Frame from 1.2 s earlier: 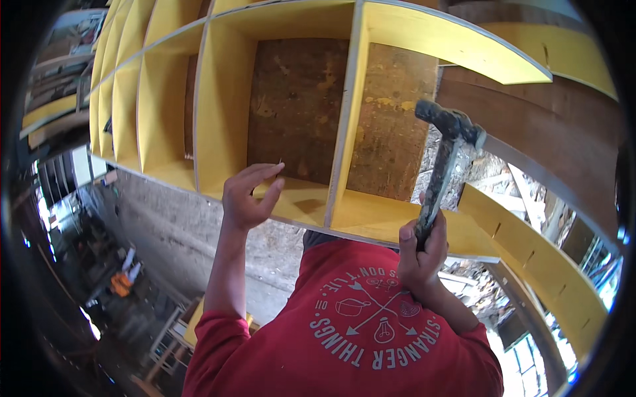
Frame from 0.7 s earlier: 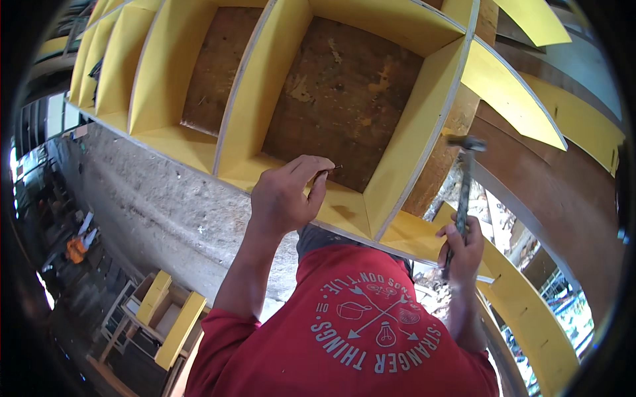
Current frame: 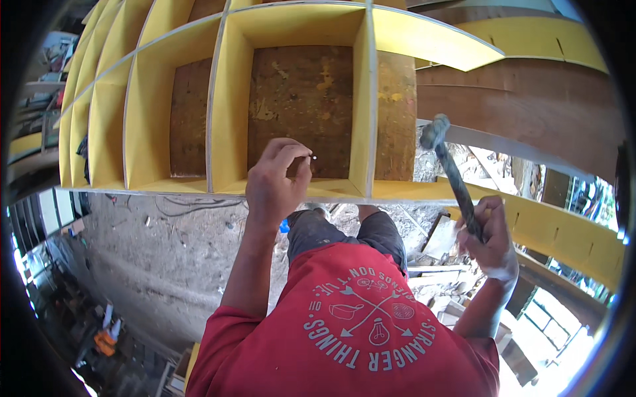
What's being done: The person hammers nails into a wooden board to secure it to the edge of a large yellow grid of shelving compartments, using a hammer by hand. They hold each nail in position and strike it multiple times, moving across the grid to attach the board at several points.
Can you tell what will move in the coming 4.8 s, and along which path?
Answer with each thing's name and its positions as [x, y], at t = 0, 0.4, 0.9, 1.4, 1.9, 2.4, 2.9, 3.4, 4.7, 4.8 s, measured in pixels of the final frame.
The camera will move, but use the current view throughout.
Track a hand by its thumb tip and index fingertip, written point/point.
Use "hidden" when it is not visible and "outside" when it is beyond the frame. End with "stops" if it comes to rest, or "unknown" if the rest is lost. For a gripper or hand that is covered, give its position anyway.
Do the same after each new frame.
metal hammer with dark handle: [454, 179] [380, 237] [388, 228] [383, 229] [381, 229] [373, 230] [373, 221] [372, 232] [375, 219] [376, 219]
left hand: [305, 160]/[306, 153] [295, 197]/[302, 191] [348, 194]/[347, 190] [350, 184]/[350, 182] [351, 183]/[350, 180] [351, 182]/[350, 179] [351, 178]/[351, 177] [352, 179]/[352, 178] [297, 165]/[301, 176] [297, 165]/[301, 177]
right hand: [461, 232]/[477, 209] [403, 252]/[403, 241] [408, 245]/[406, 230] [404, 246]/[402, 231] [401, 244]/[398, 229] [397, 239]/[394, 230] [398, 236]/[393, 226] [399, 240]/[394, 227] [399, 227]/[389, 215] [399, 229]/[389, 217]

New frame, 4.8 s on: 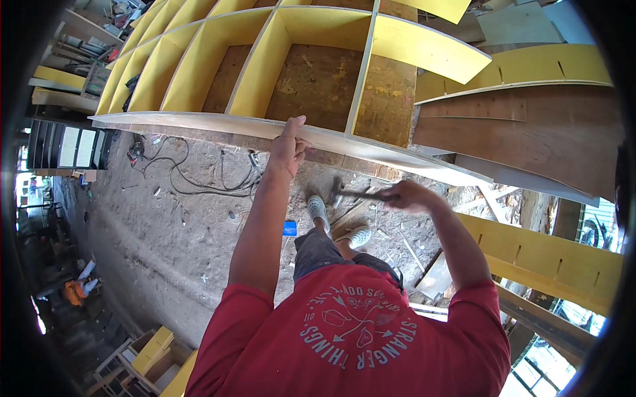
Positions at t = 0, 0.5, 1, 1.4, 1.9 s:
metal hammer with dark handle: [364, 196] [360, 216] [365, 202] [363, 227] [364, 195]
right hand: [384, 208]/[377, 198] [382, 220]/[371, 210] [384, 211]/[373, 199] [387, 224]/[374, 212] [386, 208]/[377, 196]

